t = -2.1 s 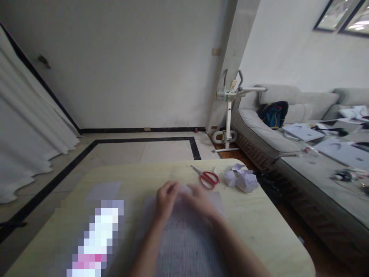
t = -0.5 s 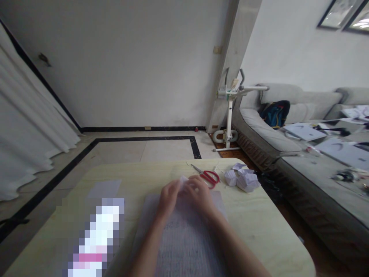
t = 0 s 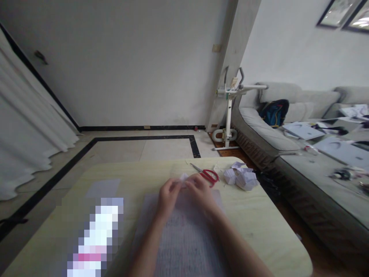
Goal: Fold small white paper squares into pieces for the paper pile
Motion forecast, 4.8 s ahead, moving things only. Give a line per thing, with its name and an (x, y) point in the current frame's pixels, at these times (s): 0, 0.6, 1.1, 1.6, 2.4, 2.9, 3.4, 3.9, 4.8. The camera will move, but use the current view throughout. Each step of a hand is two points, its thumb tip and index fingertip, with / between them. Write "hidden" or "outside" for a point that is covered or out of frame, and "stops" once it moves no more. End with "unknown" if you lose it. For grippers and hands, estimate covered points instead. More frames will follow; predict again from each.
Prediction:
left hand: (182, 182)/(182, 181) (180, 181)/(180, 181) (182, 182)/(181, 180) (182, 182)/(181, 180) (180, 181)/(180, 187) (179, 180)/(181, 188) (183, 185)/(184, 179) (182, 183)/(183, 180) (181, 181)/(181, 182)
right hand: (187, 183)/(187, 183) (188, 181)/(187, 184) (188, 182)/(188, 176) (186, 184)/(185, 183) (186, 183)/(186, 189) (187, 182)/(188, 194) (190, 179)/(190, 186) (187, 183)/(187, 179) (188, 181)/(186, 185)

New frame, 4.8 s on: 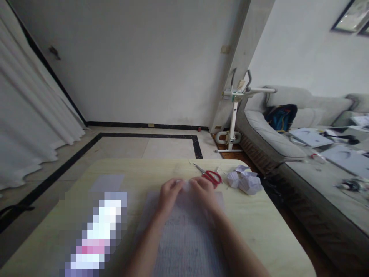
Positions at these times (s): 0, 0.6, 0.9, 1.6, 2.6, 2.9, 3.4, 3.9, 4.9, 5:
left hand: (184, 181)/(184, 182) (185, 182)/(185, 185) (184, 181)/(185, 186) (182, 181)/(182, 193) (183, 181)/(181, 175) (184, 180)/(185, 177) (193, 187)/(193, 185) (191, 187)/(193, 187) (190, 185)/(195, 183) (190, 185)/(194, 183)

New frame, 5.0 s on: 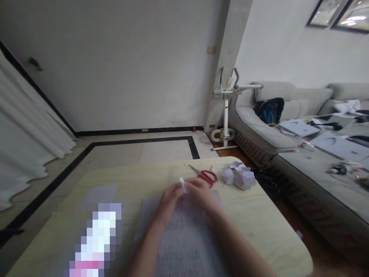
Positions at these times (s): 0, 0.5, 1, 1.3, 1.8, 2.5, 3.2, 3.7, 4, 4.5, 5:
left hand: (184, 187)/(188, 184) (184, 189)/(187, 185) (185, 189)/(186, 185) (185, 190)/(184, 188) (183, 188)/(183, 195) (181, 186)/(179, 179) (185, 187)/(183, 181) (185, 187)/(183, 186) (184, 187)/(185, 187) (181, 185)/(182, 186) (179, 185)/(180, 185)
right hand: (185, 185)/(183, 184) (185, 185)/(182, 185) (185, 186)/(183, 185) (187, 185)/(187, 186) (188, 184)/(190, 188) (186, 187)/(185, 184) (187, 182)/(185, 182) (186, 184)/(185, 186) stops

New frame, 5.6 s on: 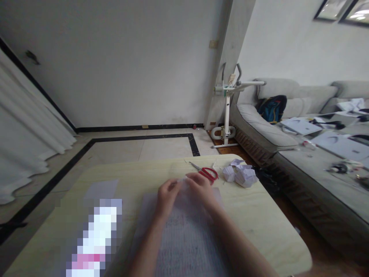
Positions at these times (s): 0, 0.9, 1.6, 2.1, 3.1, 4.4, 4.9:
small folded white paper: (184, 184) (189, 178) (186, 179) (186, 180) (182, 179) (183, 182) (183, 184)
left hand: (182, 182)/(181, 182) (186, 187)/(185, 177) (183, 185)/(183, 186) (181, 185)/(181, 184) (181, 182)/(182, 182) (184, 187)/(184, 190) (186, 188)/(186, 187)
right hand: (187, 179)/(186, 180) (189, 177)/(189, 178) (188, 177)/(188, 180) (188, 179)/(188, 179) (189, 184)/(185, 180) (191, 189)/(189, 189) (190, 189)/(187, 186)

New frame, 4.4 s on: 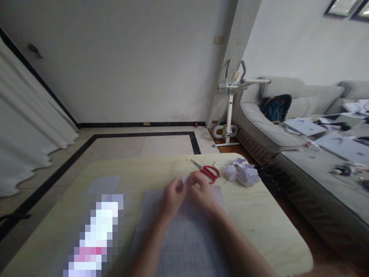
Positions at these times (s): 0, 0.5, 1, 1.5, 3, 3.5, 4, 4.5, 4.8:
left hand: (186, 185)/(186, 188) (188, 186)/(187, 185) (187, 182)/(188, 180) (185, 180)/(186, 180) (192, 188)/(192, 193) (189, 183)/(189, 191) (181, 177)/(182, 182) (181, 178)/(183, 186) (182, 178)/(184, 186)
right hand: (192, 187)/(191, 187) (192, 187)/(189, 184) (189, 180)/(190, 172) (188, 177)/(189, 182) (195, 177)/(197, 182) (190, 176)/(192, 183) (186, 180)/(188, 187) (188, 179)/(189, 187) (191, 177)/(191, 186)

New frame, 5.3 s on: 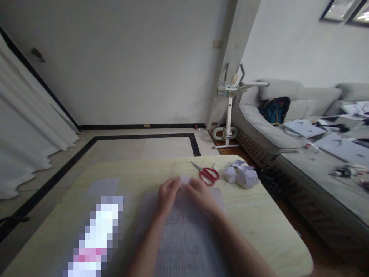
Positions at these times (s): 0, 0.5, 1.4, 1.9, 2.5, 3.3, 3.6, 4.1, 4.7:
right hand: (183, 185)/(187, 192) (183, 186)/(186, 195) (188, 184)/(188, 176) (191, 181)/(190, 177) (190, 182)/(188, 179) (189, 180)/(187, 182) (189, 180)/(188, 183) (189, 179)/(189, 182) (187, 180)/(186, 185)

